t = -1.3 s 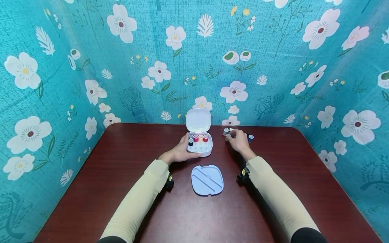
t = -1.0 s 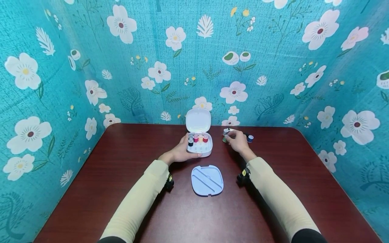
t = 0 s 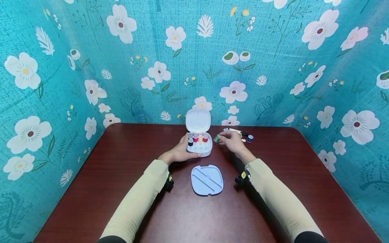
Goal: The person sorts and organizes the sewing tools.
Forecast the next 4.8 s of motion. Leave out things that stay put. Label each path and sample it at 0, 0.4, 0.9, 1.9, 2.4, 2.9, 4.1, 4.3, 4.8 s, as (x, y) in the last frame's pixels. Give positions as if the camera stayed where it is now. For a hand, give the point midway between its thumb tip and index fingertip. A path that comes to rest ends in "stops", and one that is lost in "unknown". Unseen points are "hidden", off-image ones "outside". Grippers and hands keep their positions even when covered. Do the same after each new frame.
green thread spool: (216, 139) (213, 138) (206, 138) (199, 140) (196, 142) stops
right hand: (222, 136) (218, 135) (212, 135) (202, 137) (200, 139) (199, 140) (200, 140) (202, 140) (204, 139)

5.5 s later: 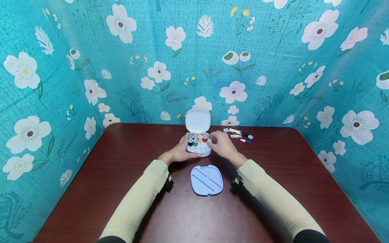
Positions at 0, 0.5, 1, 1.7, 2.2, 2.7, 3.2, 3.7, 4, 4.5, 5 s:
grey thread spool: (225, 131) (225, 131) (225, 131) (226, 132) (225, 132) (222, 135) (218, 136) (215, 137) (214, 137) (210, 137) (207, 138)
right hand: (211, 141) (220, 140) (226, 137) (229, 131) (228, 130) (225, 133) (223, 134) (220, 134) (218, 134) (214, 135) (212, 136)

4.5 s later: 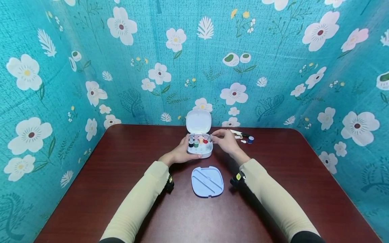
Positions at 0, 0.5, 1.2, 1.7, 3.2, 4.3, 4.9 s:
grey thread spool: (210, 138) (207, 139) (203, 140) (201, 142) stops
right hand: (215, 136) (213, 138) (206, 139) (205, 141) (205, 143) (217, 145) (226, 146)

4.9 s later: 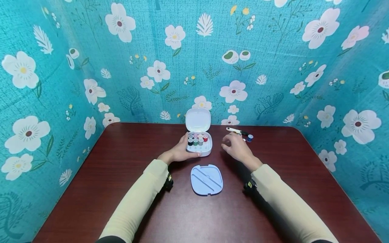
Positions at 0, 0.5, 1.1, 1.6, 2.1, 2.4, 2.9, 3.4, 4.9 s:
blue thread spool: (250, 138) (250, 138) (250, 138) (250, 138) (250, 138) (249, 138) (244, 140) (237, 139) (220, 138)
right hand: (226, 144) (234, 142) (247, 140) (253, 138) (255, 136) (253, 136) (249, 137) (243, 136) (226, 135)

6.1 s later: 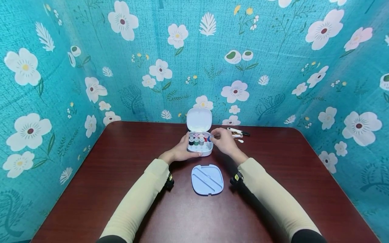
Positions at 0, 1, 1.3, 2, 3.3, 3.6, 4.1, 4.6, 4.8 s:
right hand: (214, 136) (210, 139) (209, 139) (210, 139) (210, 141) (210, 142) (210, 146) (208, 156) (207, 161)

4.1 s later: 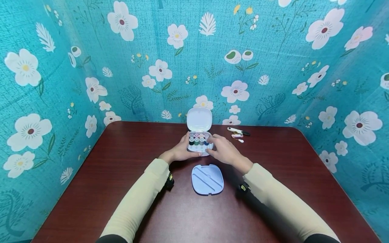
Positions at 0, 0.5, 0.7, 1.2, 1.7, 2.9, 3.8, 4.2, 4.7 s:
light blue plastic insert tray: (208, 180) (208, 180) (208, 180) (208, 180) (208, 180) (207, 168) (205, 154) (204, 146) (201, 139)
right hand: (210, 146) (208, 156) (207, 161) (204, 173) (205, 177) (206, 165) (205, 152) (204, 143) (202, 135)

